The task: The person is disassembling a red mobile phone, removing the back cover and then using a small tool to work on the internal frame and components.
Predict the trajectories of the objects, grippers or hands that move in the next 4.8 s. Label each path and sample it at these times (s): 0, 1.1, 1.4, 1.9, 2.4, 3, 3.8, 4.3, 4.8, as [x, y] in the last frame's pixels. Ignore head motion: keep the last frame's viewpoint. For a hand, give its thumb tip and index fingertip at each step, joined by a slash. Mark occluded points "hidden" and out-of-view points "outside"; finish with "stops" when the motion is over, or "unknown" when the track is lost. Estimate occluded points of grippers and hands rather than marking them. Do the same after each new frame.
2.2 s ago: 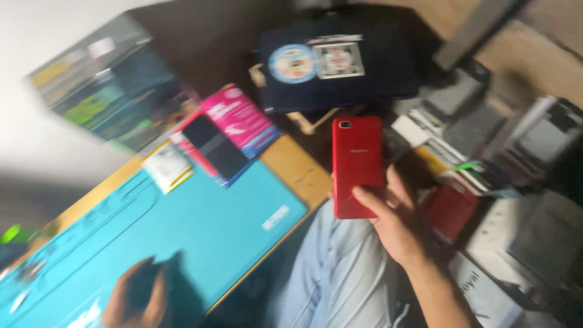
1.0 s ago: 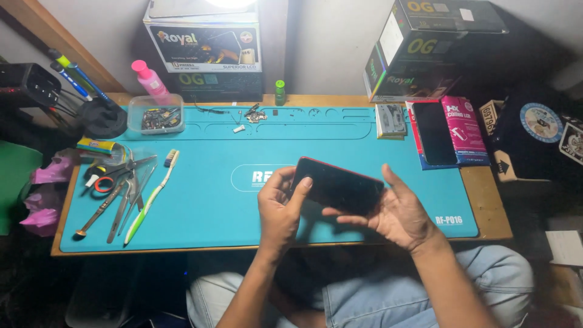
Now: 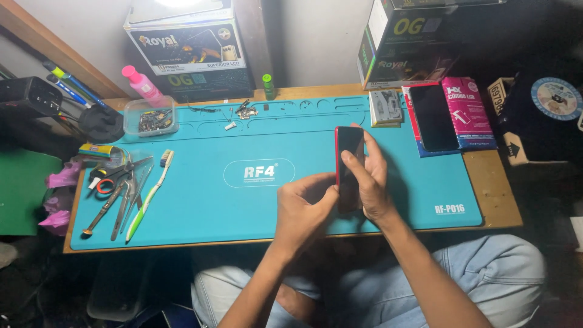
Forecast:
red phone back cover: [343, 170] [345, 180] [345, 182] [335, 184] [329, 179] [328, 201] [342, 219] [283, 163] [361, 161]
phone body with screen and inner frame: [351, 170] [350, 179] [348, 182] [338, 186] [335, 183] [331, 204] [344, 220] [283, 163] [367, 161]
left hand: [338, 186]/[341, 175] [332, 156]/[335, 134] [330, 152]/[336, 150] [315, 166]/[316, 166] [314, 185]/[317, 167] [316, 195]/[320, 179] [318, 200]/[327, 196] [266, 189]/[273, 184] [341, 195]/[342, 198]
right hand: [345, 149]/[354, 122] [335, 172]/[345, 129] [328, 183]/[344, 136] [313, 198]/[334, 141] [323, 200]/[324, 150] [310, 230]/[329, 182] [335, 242]/[339, 194] [338, 135]/[338, 146] [370, 135]/[381, 133]

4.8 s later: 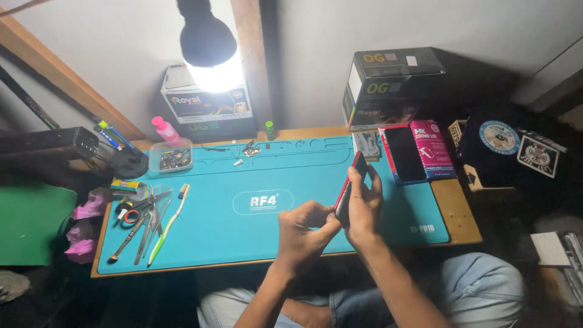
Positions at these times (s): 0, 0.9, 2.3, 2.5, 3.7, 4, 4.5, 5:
red phone back cover: [347, 190] [349, 182] [349, 191] [346, 189] [331, 199] [331, 201] [328, 204] [331, 196]
phone body with screen and inner frame: [352, 190] [352, 182] [350, 196] [346, 193] [336, 197] [335, 199] [331, 202] [334, 196]
left hand: [332, 217]/[333, 220] [333, 216]/[338, 197] [334, 218]/[340, 204] [326, 218]/[334, 203] [324, 189]/[324, 165] [321, 191]/[324, 168] [312, 188]/[316, 181] [316, 199]/[318, 191]
right hand: [353, 169]/[362, 166] [350, 182]/[355, 170] [359, 185]/[342, 193] [354, 187]/[345, 186] [325, 236]/[345, 164] [326, 238]/[341, 168] [327, 244]/[337, 170] [346, 232]/[336, 170]

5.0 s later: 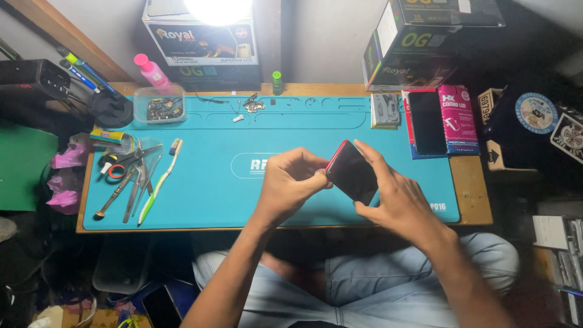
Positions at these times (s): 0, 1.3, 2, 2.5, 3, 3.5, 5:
red phone back cover: [347, 170] [328, 168] [309, 168] [308, 170] [306, 170] [268, 167] [282, 168]
left hand: [330, 174]/[333, 164] [334, 179]/[331, 158] [307, 179]/[311, 162] [307, 183]/[310, 165] [306, 181]/[309, 165] [267, 181]/[268, 161] [185, 307]/[155, 314]
right hand: [358, 210]/[356, 141] [355, 193]/[352, 158] [364, 181]/[367, 154] [368, 182]/[365, 163] [359, 184]/[358, 183] [326, 122]/[328, 121] [285, 161]/[287, 157]

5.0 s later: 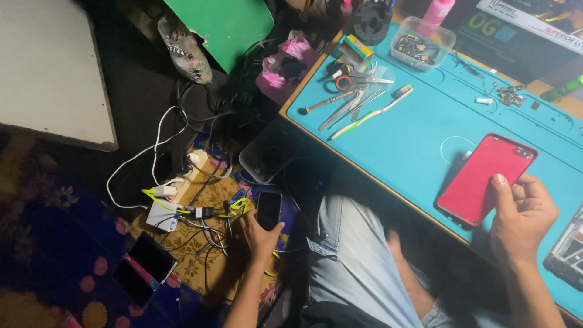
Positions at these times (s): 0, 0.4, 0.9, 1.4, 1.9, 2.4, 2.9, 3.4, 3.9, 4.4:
red phone back cover: [486, 179] [486, 179] [488, 179] [518, 184] [500, 172] [496, 173] [501, 173] outside outside outside
left hand: [282, 224]/[258, 212] [281, 223]/[257, 212] [282, 222]/[256, 210] [363, 187]/[354, 171] [284, 226]/[255, 217] [282, 221]/[258, 210] [284, 221]/[259, 208] [290, 211]/[270, 200] [547, 220]/[541, 190] [580, 255]/[577, 252]
right hand: [500, 177]/[502, 174] [501, 178]/[503, 175] [500, 178]/[502, 176] [523, 187]/[523, 184] [510, 175]/[519, 172] [508, 177]/[519, 179] [513, 179]/[522, 177] outside outside outside

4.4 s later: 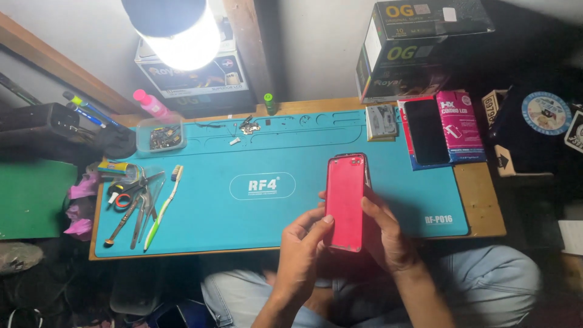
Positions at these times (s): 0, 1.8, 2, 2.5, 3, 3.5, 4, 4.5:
red phone back cover: [345, 203] outside outside outside outside hidden hidden hidden
right hand: [362, 199]/[334, 184] outside outside outside outside [378, 197]/[391, 172] [374, 184]/[374, 187] [394, 170]/[359, 162]

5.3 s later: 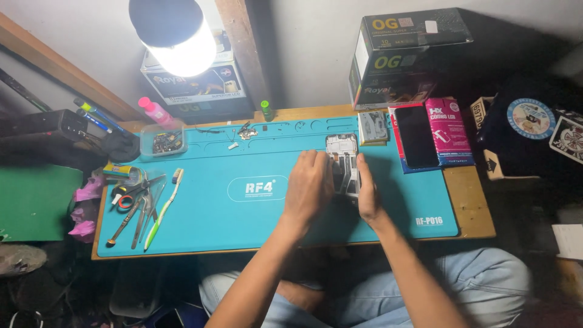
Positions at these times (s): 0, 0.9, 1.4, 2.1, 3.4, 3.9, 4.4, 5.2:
phone body with screen and inner frame: [343, 166] [352, 163] [353, 166] [371, 166] [360, 172] [354, 172] stops
left hand: [328, 162]/[325, 166] [360, 172]/[349, 163] [362, 186]/[364, 188] [372, 275]/[382, 272] [308, 240]/[304, 250] [158, 215]/[160, 210] [138, 216]/[132, 211] [142, 211]/[151, 195]
right hand: [343, 144]/[335, 147] [369, 158]/[365, 151] [370, 151]/[346, 151] [396, 152]/[358, 150] [383, 165]/[348, 155] [370, 164]/[342, 156] [367, 162]/[344, 155] [367, 161]/[348, 151]

